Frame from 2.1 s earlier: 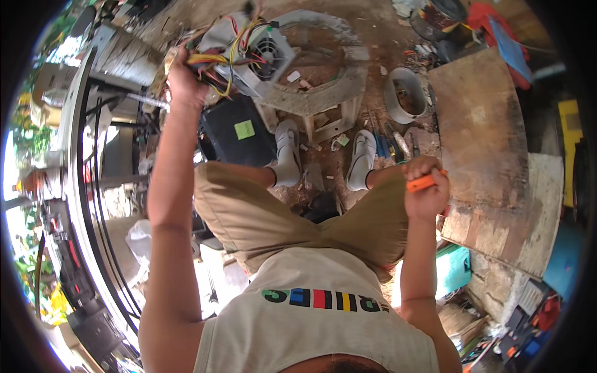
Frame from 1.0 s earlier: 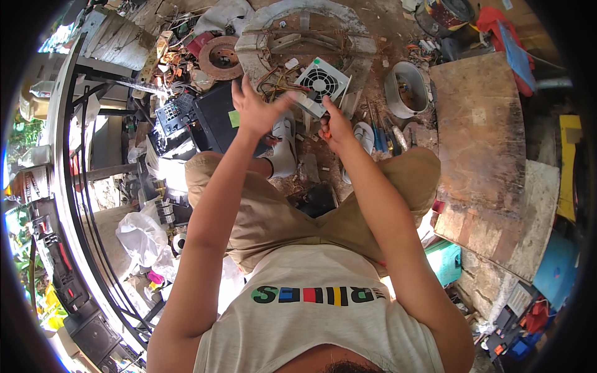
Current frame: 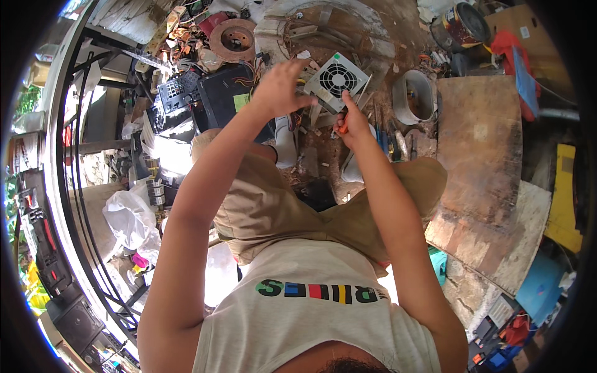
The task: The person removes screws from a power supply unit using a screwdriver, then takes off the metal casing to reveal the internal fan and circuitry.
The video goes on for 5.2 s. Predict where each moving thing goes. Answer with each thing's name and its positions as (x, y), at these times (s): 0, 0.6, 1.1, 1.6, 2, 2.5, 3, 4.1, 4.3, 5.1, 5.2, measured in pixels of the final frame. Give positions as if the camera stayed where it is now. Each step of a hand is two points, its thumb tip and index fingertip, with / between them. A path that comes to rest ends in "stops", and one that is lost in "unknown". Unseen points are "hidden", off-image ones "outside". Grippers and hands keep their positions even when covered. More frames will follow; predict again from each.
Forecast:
grey metal power supply unit with fan grille and wires: (337, 81) (347, 71) (348, 73) (347, 72) (347, 73) (341, 77) (341, 82) (343, 79) (339, 82) (343, 72) (344, 72)
orange-handled screwdriver: (342, 127) (360, 72) (351, 72) (350, 72) (345, 75) (337, 72) (330, 68) (329, 67) (325, 71) (371, 67) (387, 80)
left hand: (316, 95)/(306, 63) (335, 95)/(321, 82) (336, 100)/(324, 87) (337, 100)/(326, 88) (340, 101)/(327, 90) (345, 90)/(347, 72) (334, 81)/(337, 75) (338, 86)/(337, 76) (336, 90)/(333, 80) (330, 94)/(335, 73) (341, 96)/(345, 71)
right hand: (345, 91)/(340, 104) (367, 73)/(367, 64) (356, 71)/(357, 62) (353, 70)/(360, 65) (348, 78)/(360, 83) (343, 73)/(328, 70) (339, 68)/(343, 56) (337, 64)/(336, 56) (325, 69)/(322, 57) (390, 67)/(379, 56) (403, 81)/(395, 72)

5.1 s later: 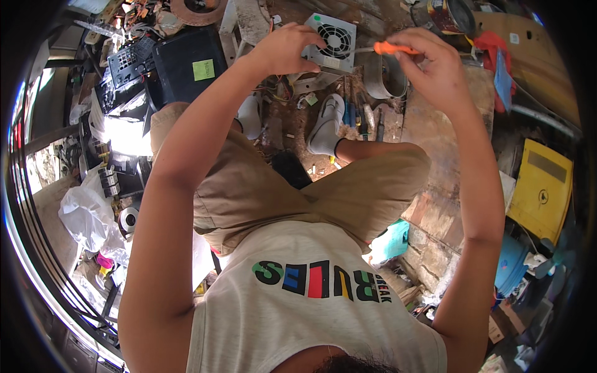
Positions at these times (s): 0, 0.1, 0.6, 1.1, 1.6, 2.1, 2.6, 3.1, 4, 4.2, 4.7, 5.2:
grey metal power supply unit with fan grille and wires: (331, 43) (333, 43) (333, 41) (328, 36) (326, 31) (327, 34) (327, 35) (328, 35) (332, 32) (325, 28) (328, 32) (329, 31)
orange-handled screwdriver: (382, 48) (391, 63) (392, 67) (375, 46) (383, 54) (378, 50) hidden hidden (382, 54) (378, 45) (382, 53) (385, 52)
left hand: (312, 65)/(322, 43) (325, 68)/(334, 43) (331, 70)/(343, 57) (334, 66)/(344, 52) (352, 62)/(354, 38) (363, 66)/(361, 56) (358, 66)/(361, 58) (358, 66)/(360, 63) (362, 67)/(358, 58) (361, 64)/(354, 53) (367, 71)/(359, 62) (366, 72)/(360, 60)
right hand: (402, 52)/(393, 39) (408, 68)/(401, 56) (404, 70)/(402, 59) (381, 46)/(387, 54) (392, 57)/(397, 66) (377, 54)/(368, 39) (381, 64)/(386, 55) (385, 63)/(377, 54) (378, 62)/(379, 52) (397, 59)/(398, 51) (391, 56)/(397, 47) (392, 54)/(396, 44)

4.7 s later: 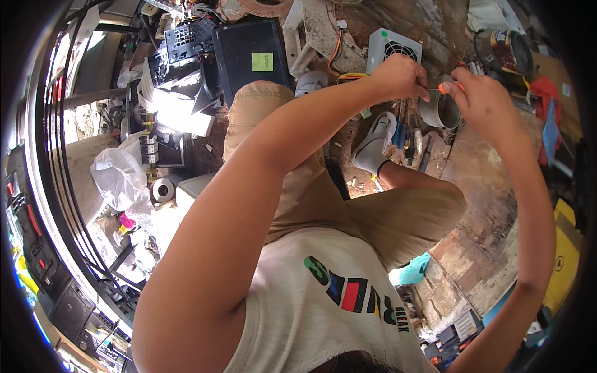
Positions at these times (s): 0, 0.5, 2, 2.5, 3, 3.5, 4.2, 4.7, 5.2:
grey metal power supply unit with fan grille and wires: (394, 51) (395, 51) (396, 53) (395, 74) (399, 92) (401, 93) (403, 96) (403, 96) (406, 85)
orange-handled screwdriver: (444, 88) (447, 88) (470, 107) (462, 146) (465, 99) (463, 97) (463, 91) (454, 88) (453, 65)
left hand: (426, 101)/(419, 89) (424, 101)/(421, 87) (408, 91)/(415, 81) (376, 97)/(413, 48) (381, 110)/(418, 67) (382, 111)/(418, 67) (384, 113)/(418, 69) (384, 112)/(419, 68) (388, 106)/(416, 56)
right hand: (453, 93)/(460, 85) (454, 92)/(459, 82) (473, 120)/(475, 111) (469, 152)/(466, 144) (469, 108)/(468, 96) (469, 103)/(468, 93) (467, 92)/(469, 89) (457, 88)/(460, 99) (454, 68)/(451, 54)

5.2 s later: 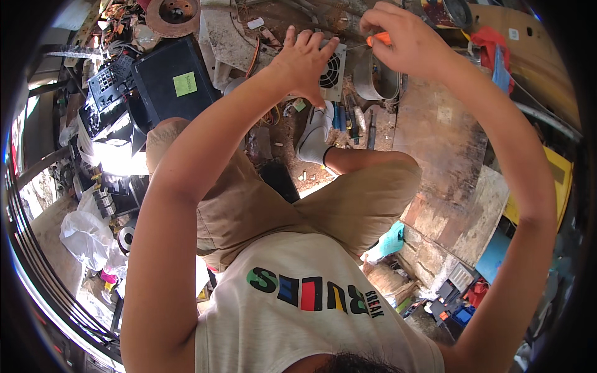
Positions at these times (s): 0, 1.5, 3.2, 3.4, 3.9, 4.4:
left hand: (315, 99)/(334, 39) (345, 45)/(347, 40) (350, 52)/(342, 42) (353, 55)/(344, 44) (346, 58)/(341, 35) (344, 51)/(341, 41)

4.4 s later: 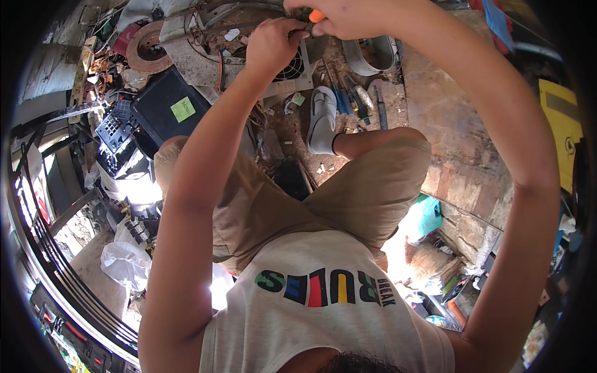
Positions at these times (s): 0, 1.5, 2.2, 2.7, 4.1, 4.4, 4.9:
grey metal power supply unit with fan grille and wires: (288, 66) (285, 61) (286, 61) (283, 63) (275, 62) stops
orange-handled screwdriver: (316, 16) (285, 23) (297, 12) (339, 52) (320, 37) (301, 53) (300, 54)
left hand: (306, 34)/(300, 26) (287, 67)/(244, 47) (279, 50)/(253, 28) (263, 49)/(254, 33) (250, 47)/(245, 38) (250, 48)/(246, 40) (249, 48)/(240, 42)
right hand: (321, 17)/(317, 8) (294, 21)/(283, 13) (299, 13)/(298, 0) (347, 49)/(340, 47) (323, 40)/(322, 33) (295, 61)/(302, 42) (293, 63)/(300, 43)

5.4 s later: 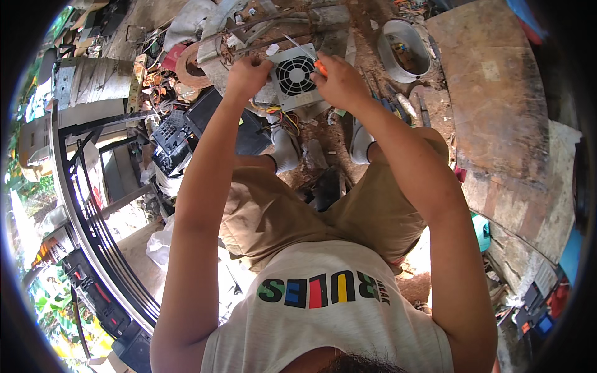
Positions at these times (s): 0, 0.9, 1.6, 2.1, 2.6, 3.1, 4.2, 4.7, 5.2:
grey metal power supply unit with fan grille and wires: (295, 76) (293, 78) (301, 76) (308, 74) stops
orange-handled screwdriver: (319, 65) (316, 66) (280, 40) (277, 39) (273, 41) (264, 47) stops
left hand: (270, 60)/(263, 71) (246, 73)/(247, 70) (298, 105)/(262, 47) (307, 108)/(274, 52) stops
right hand: (312, 75)/(321, 54) (311, 77)/(319, 56) (285, 33)/(280, 27) (284, 33)/(277, 25) (278, 35)/(271, 28) (266, 44)/(263, 39) (258, 52)/(251, 39) (258, 45)/(248, 38) (257, 50)/(249, 37)

